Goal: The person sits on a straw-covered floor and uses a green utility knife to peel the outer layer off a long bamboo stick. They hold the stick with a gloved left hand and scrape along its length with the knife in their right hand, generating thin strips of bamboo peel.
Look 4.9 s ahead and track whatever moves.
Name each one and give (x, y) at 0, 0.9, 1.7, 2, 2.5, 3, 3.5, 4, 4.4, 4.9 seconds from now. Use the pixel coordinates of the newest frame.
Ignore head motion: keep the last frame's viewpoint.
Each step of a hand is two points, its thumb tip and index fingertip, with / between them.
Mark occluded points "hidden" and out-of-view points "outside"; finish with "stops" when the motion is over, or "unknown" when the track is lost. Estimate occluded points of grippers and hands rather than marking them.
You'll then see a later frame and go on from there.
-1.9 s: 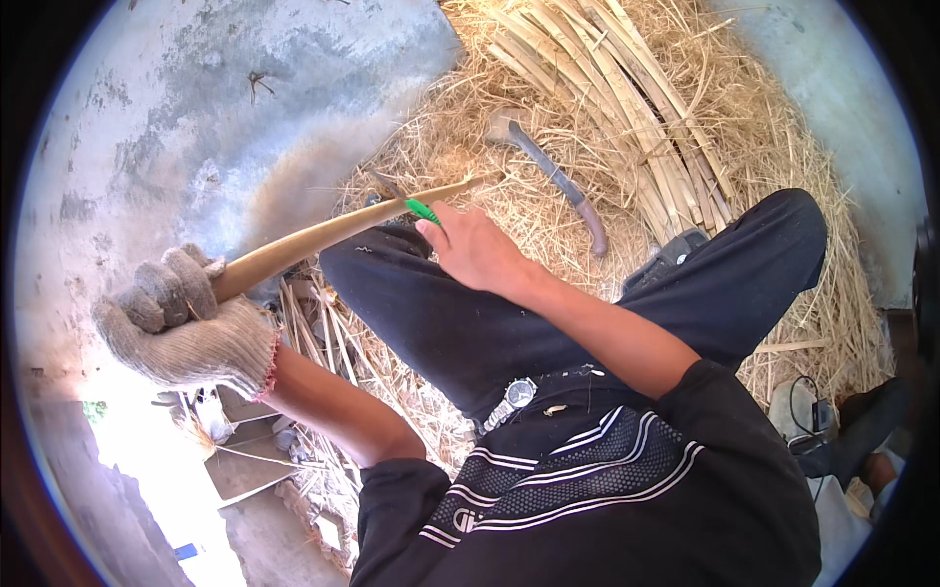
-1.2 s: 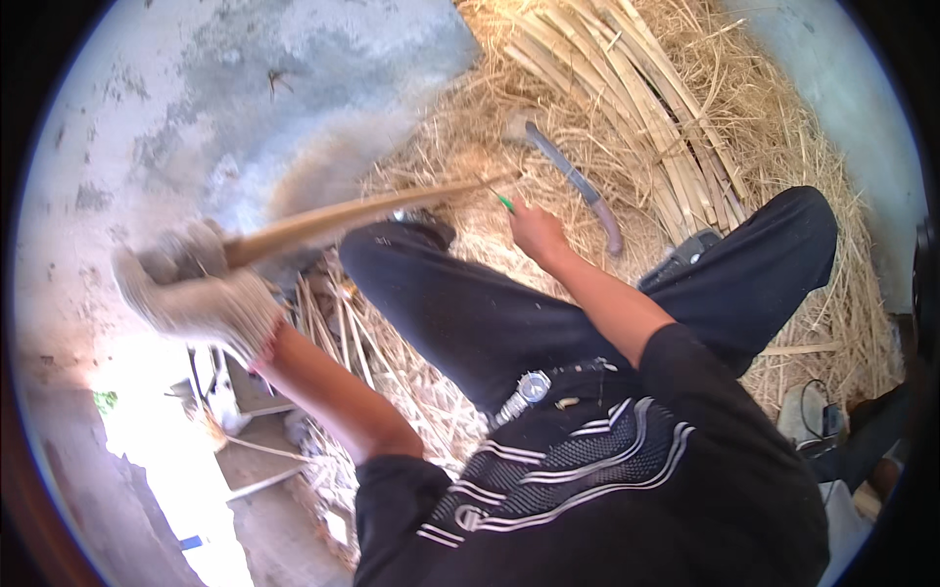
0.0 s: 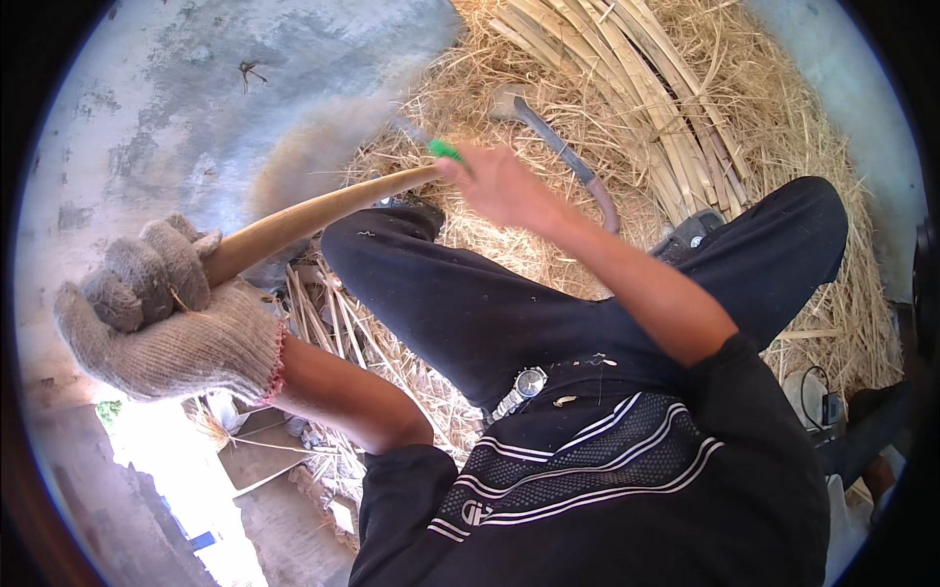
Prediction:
long bamboo stick: (316, 213) (329, 201) (344, 208) (341, 190) (348, 236) (345, 238) (341, 215) (306, 211) stops
green-handled utility knife: (441, 150) (496, 172) (497, 178) (505, 155) (526, 133) (495, 140) (491, 129) (554, 133) (547, 128) (483, 141)
left hand: (67, 283)/(132, 337) (72, 288)/(133, 345) (85, 318)/(142, 352) (89, 302)/(141, 355) (97, 344)/(167, 395) (104, 372)/(182, 408) (102, 316)/(156, 369) (100, 239)/(131, 288) (105, 279)/(136, 315) (87, 286)/(130, 327)
right hand: (450, 162)/(456, 161) (488, 190)/(501, 191) (502, 189)/(511, 189) (533, 173)/(541, 171) (507, 144)/(524, 161) (478, 159)/(495, 166) (472, 148)/(485, 152) (580, 123)/(590, 128) (534, 154)/(547, 158) (471, 156)/(482, 158)

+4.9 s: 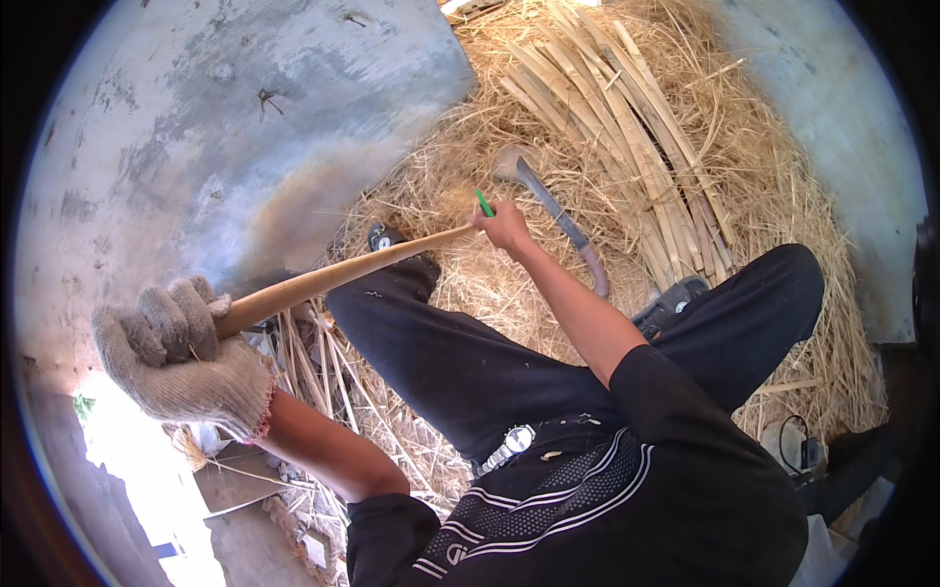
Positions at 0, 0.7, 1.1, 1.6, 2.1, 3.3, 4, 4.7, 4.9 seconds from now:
long bamboo stick: (335, 274) (340, 271) (339, 279) (350, 266) (387, 246) (332, 242) (332, 256) (293, 313) (297, 334)
green-handled utility knife: (485, 204) (491, 184) (421, 276) (430, 251) (474, 239) (485, 235) (484, 231) (420, 241) (404, 300)
left hand: (106, 316)/(153, 368) (108, 312)/(157, 369) (115, 320)/(146, 325) (112, 306)/(144, 286) (119, 282)/(151, 279) (99, 276)/(149, 318) (103, 302)/(156, 345) (107, 408)/(171, 381) (113, 391)/(182, 399)
right hand: (472, 219)/(482, 221) (486, 208)/(497, 203) (425, 294)/(440, 292) (443, 265)/(453, 261) (469, 252)/(475, 244) (483, 247)/(485, 245) (487, 238)/(491, 237) (427, 258)/(437, 257) (410, 320)/(429, 315)

